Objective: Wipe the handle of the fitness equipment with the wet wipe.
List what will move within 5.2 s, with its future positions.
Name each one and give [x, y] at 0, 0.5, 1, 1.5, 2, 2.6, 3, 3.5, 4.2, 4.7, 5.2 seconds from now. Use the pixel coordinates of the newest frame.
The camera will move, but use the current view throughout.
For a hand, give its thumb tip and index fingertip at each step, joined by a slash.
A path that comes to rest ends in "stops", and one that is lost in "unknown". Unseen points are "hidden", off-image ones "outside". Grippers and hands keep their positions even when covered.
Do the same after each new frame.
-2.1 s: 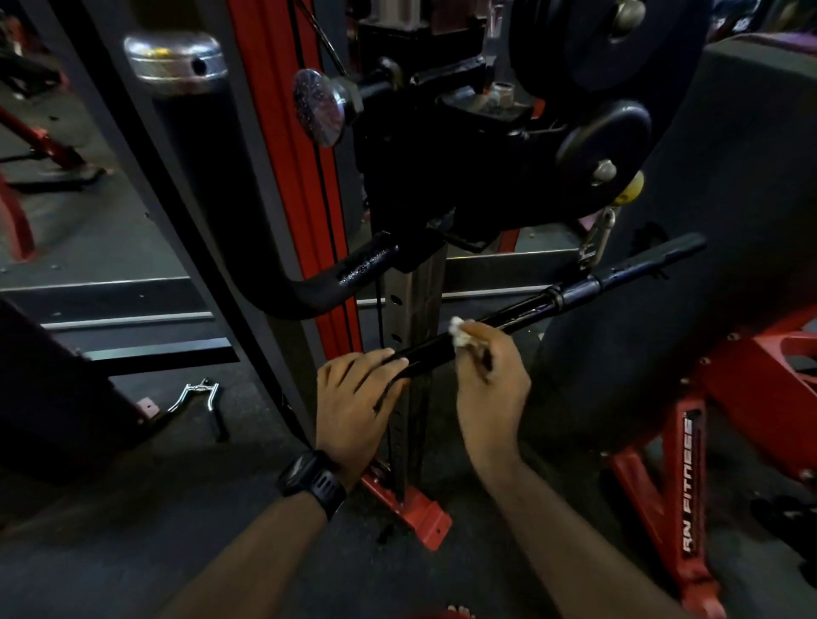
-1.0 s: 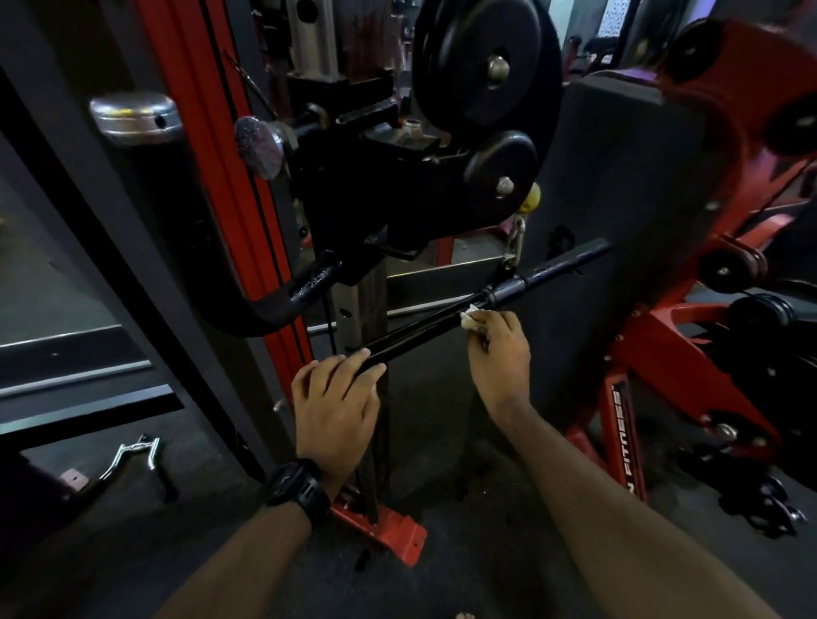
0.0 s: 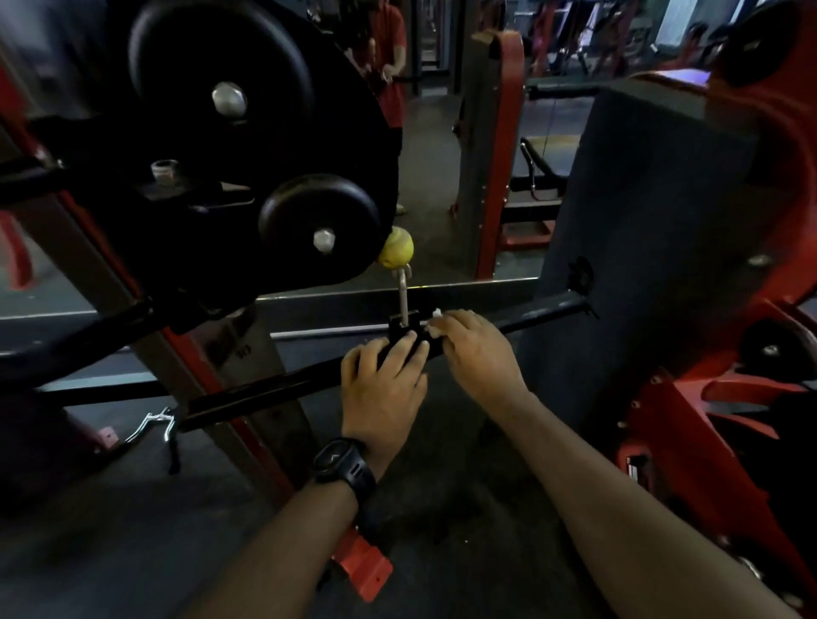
white wet wipe: [435, 323] [440, 334] [450, 330] [442, 337] [478, 324] [520, 299] [511, 307] [585, 310] [491, 318] [446, 345] hidden
left hand: [417, 374]/[416, 345] [417, 369]/[416, 337] [429, 358]/[415, 334] [421, 366]/[401, 348] [426, 368]/[414, 344] [426, 365]/[414, 347] [426, 361]/[410, 344] [428, 359]/[410, 344] [422, 359]/[408, 345] [423, 355]/[409, 341] [429, 355]/[416, 338]
right hand: [447, 340]/[436, 323] [453, 350]/[440, 329] [465, 347]/[448, 325] [449, 358]/[436, 337] [483, 351]/[472, 323] [523, 330]/[512, 305] [535, 339]/[519, 313] [586, 323]/[593, 294] [502, 335]/[506, 315] [451, 362]/[443, 344] [456, 321]/[442, 320]

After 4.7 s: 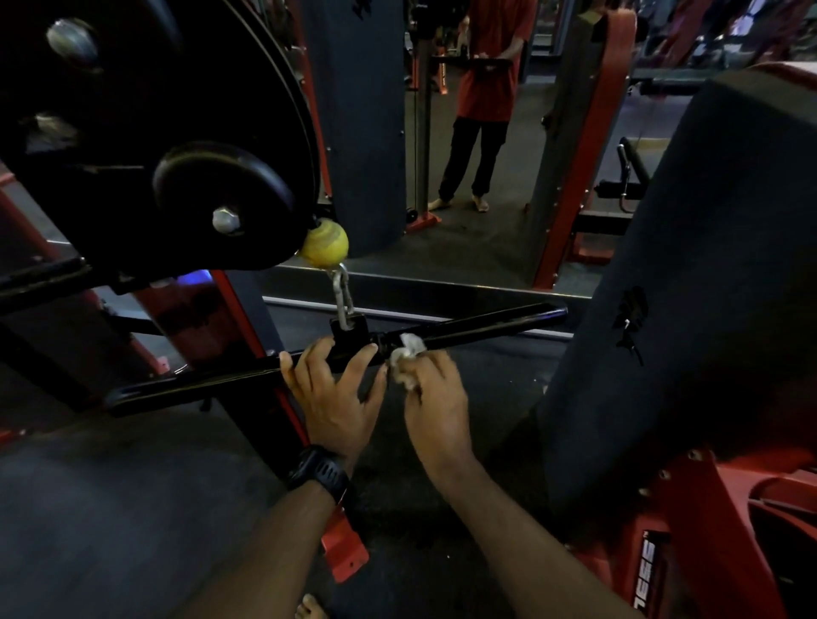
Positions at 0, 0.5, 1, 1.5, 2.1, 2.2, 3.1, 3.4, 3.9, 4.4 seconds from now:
white wet wipe: [407, 357] hidden hidden hidden [537, 342] [534, 334] [452, 351] [418, 360] [382, 321] hidden
right hand: [408, 378]/[405, 355] [417, 333]/[408, 329] [480, 336]/[456, 315] [510, 334]/[491, 312] [535, 343]/[542, 325] [530, 333]/[543, 313] [464, 342]/[459, 333] [407, 362]/[396, 359] [400, 347]/[383, 321] [556, 352]/[543, 322]

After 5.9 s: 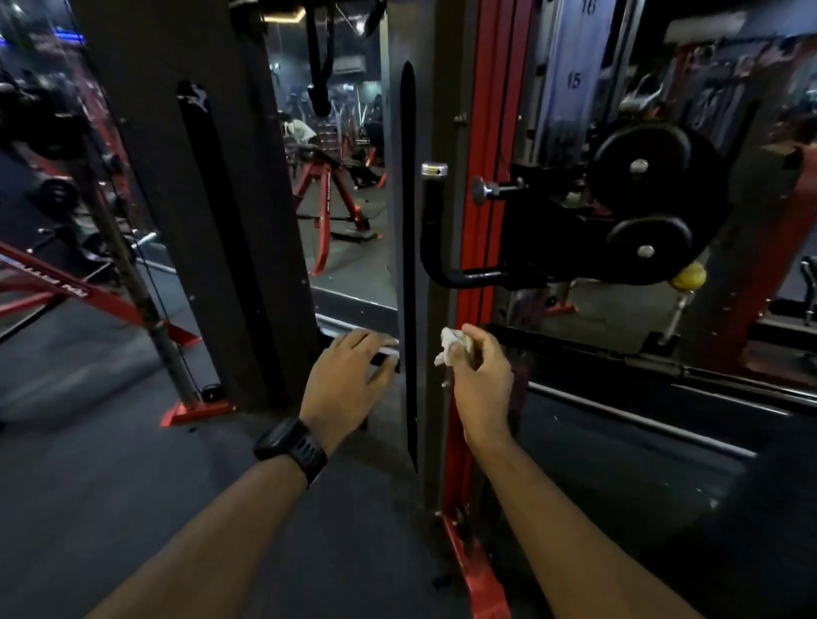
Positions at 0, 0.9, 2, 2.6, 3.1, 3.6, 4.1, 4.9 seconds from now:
white wet wipe: [453, 346] [434, 213] [451, 191] [428, 213] [419, 233] [455, 197] [451, 239] [475, 266]
left hand: [392, 348]/[392, 333] [417, 183]/[434, 160] [422, 183]/[432, 160] [424, 178]/[433, 158] [423, 177]/[434, 159] [423, 180]/[434, 161] [423, 180]/[433, 161] [423, 187]/[432, 160]
right hand: [455, 339]/[460, 323] [427, 222]/[434, 213] [447, 205]/[451, 197] [422, 217]/[430, 213] [414, 239]/[426, 233] [451, 197]/[444, 191] [450, 241]/[445, 232] [478, 279]/[475, 269]

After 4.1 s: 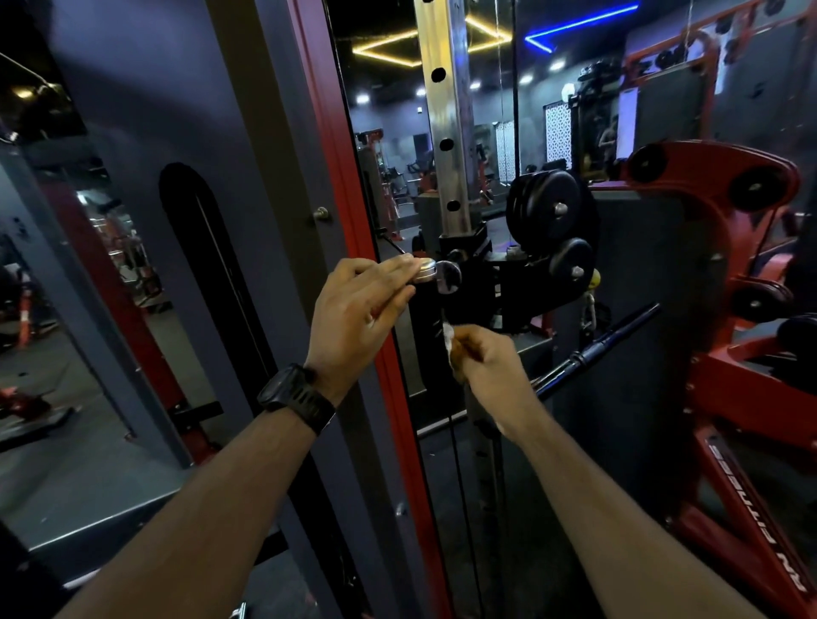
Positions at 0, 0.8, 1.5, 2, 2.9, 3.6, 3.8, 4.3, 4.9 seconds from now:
white wet wipe: [449, 340] [451, 356] [454, 350] [454, 282] [474, 357] [468, 395] [461, 372] [449, 323] [461, 365]
left hand: [406, 286]/[412, 258] [408, 294]/[409, 257] [407, 294]/[408, 257] [409, 294]/[409, 259] [416, 304]/[408, 262] [416, 325]/[415, 284] stops
right hand: [448, 341]/[435, 335] [469, 366]/[452, 359] [472, 362]/[456, 356] [461, 284]/[449, 265] [470, 354]/[470, 363] [470, 374]/[462, 378] [468, 374]/[464, 376] [441, 333]/[442, 332] [458, 382]/[457, 375]

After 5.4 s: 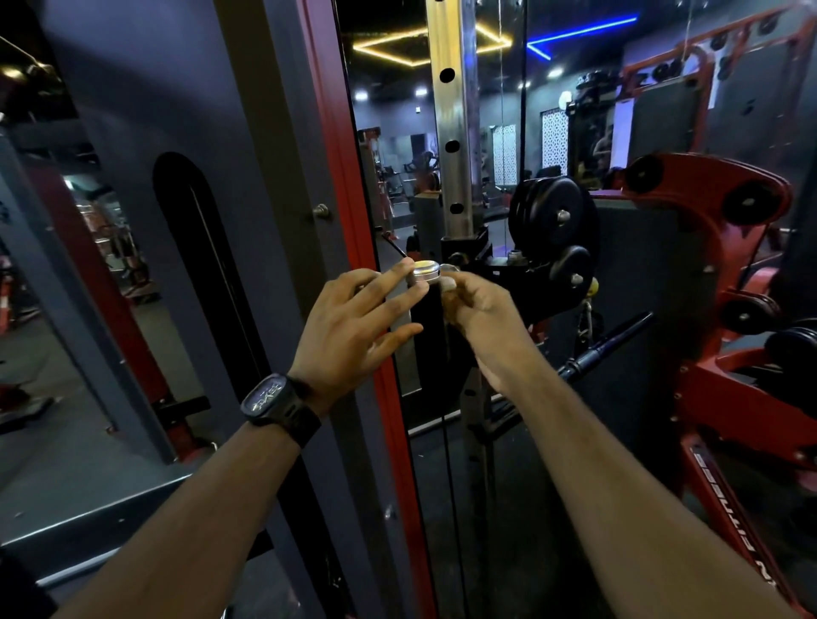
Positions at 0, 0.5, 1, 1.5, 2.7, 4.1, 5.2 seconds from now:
white wet wipe: [448, 286] [449, 319] [449, 346] [474, 376] [421, 368] [49, 607] hidden
left hand: [416, 319]/[419, 279] [419, 326]/[422, 286] [421, 334]/[422, 289] [419, 333]/[424, 292] [409, 315]/[411, 273] outside unknown
right hand: [444, 298]/[422, 281] [430, 365]/[418, 372] [455, 367]/[436, 352] [462, 383]/[464, 371] [426, 369]/[426, 357] outside unknown

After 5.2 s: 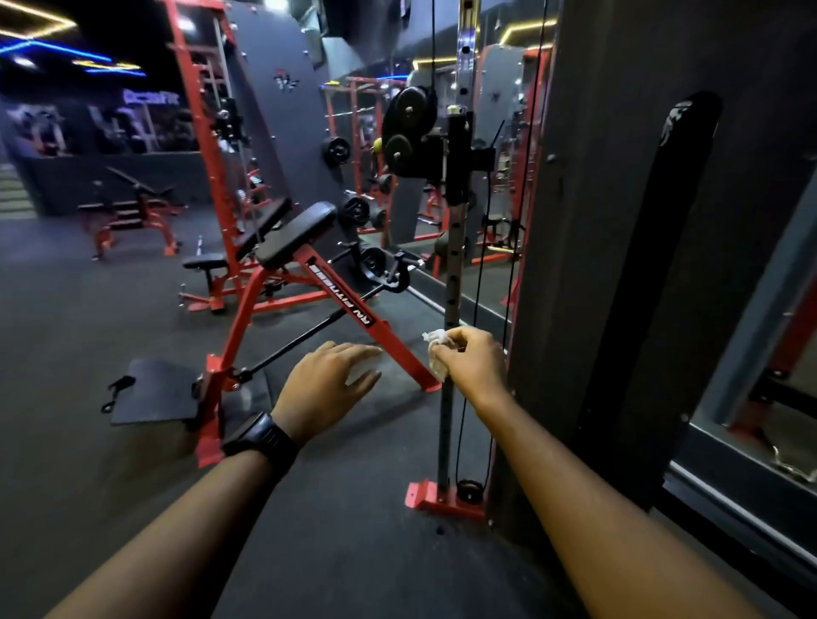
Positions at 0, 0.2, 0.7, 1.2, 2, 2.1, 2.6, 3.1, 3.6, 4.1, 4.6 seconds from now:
white wet wipe: [438, 348] [426, 298] [424, 228] [427, 203] [442, 198] [444, 194] [443, 194] [445, 191] [443, 178] [441, 156] [449, 140]
left hand: [380, 371]/[381, 351] [369, 307]/[374, 289] [407, 222]/[413, 208] [441, 200]/[445, 181] [443, 200]/[441, 178] [443, 199]/[440, 177] [445, 198]/[443, 179] [443, 187]/[441, 168] stops
right hand: [437, 342]/[438, 342] [422, 290]/[425, 294] [427, 227]/[427, 222] [428, 211]/[432, 200] [440, 197]/[449, 194] [440, 194]/[451, 192] [440, 193]/[450, 189] [443, 192]/[449, 181] [440, 174]/[447, 166] [442, 152]/[440, 139] [447, 144]/[448, 128]

